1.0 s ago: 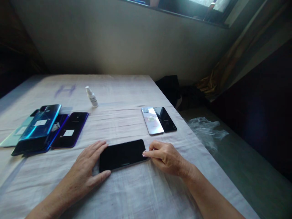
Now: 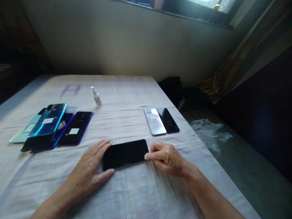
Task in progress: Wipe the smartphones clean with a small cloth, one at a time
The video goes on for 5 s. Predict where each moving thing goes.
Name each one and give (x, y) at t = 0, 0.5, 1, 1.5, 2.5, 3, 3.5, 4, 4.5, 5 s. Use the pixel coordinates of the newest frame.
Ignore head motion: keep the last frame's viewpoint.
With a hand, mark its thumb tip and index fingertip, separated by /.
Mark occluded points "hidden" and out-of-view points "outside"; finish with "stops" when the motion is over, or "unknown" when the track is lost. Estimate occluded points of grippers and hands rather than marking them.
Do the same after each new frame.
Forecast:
small white cloth: (146, 156) (145, 154) (144, 154) (143, 155) (139, 160) (139, 160) (141, 159) (145, 146) (149, 158) (150, 156)
right hand: (154, 156)/(143, 159) (152, 154)/(142, 156) (151, 156)/(141, 156) (151, 156)/(141, 157) (146, 161)/(137, 163) (146, 159)/(136, 161) (148, 159)/(139, 161) (152, 149)/(143, 147) (154, 158)/(146, 162) (154, 155)/(147, 158)

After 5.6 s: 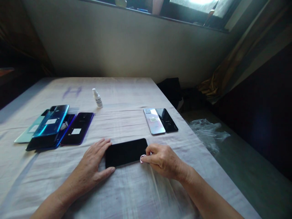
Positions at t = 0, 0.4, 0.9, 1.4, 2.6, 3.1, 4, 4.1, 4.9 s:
small white cloth: (142, 159) (139, 160) (137, 154) (136, 152) (143, 157) (135, 162) (135, 157) (136, 160) (134, 158)
right hand: (150, 158)/(142, 162) (144, 159)/(139, 163) (143, 156)/(135, 157) (143, 154)/(134, 155) (151, 158)/(141, 160) (141, 161)/(136, 164) (141, 157)/(133, 159) (141, 160)/(134, 161) (140, 158)/(132, 160)

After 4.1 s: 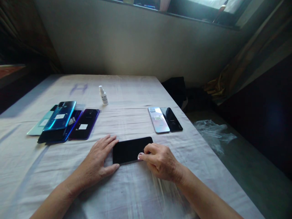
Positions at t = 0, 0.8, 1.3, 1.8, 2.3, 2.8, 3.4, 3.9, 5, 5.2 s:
small white cloth: (141, 156) (139, 155) (150, 154) (152, 144) (153, 145) (148, 156) (138, 143) (138, 143) (155, 157) (154, 149)
left hand: (115, 161)/(118, 141) (115, 162)/(119, 141) (116, 163)/(118, 139) (116, 162)/(119, 141) (117, 164)/(119, 142) (116, 163)/(119, 143) (116, 164)/(119, 143) (117, 163)/(119, 143) (118, 166)/(117, 145) unknown
right hand: (146, 157)/(138, 158) (144, 155)/(137, 156) (157, 153)/(148, 155) (158, 145)/(149, 146) (160, 147)/(151, 146) (155, 156)/(146, 157) (141, 146)/(137, 145) (141, 145)/(137, 145) (163, 159)/(153, 158) (160, 151)/(152, 149)

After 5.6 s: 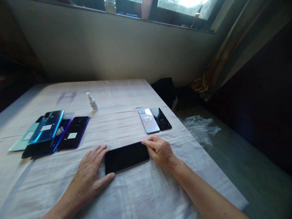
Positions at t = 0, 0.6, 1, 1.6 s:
small white cloth: (143, 142) (148, 155) (144, 146) (146, 151)
right hand: (148, 144)/(140, 142) (155, 158)/(145, 155) (149, 149)/(142, 147) (152, 154)/(143, 152)

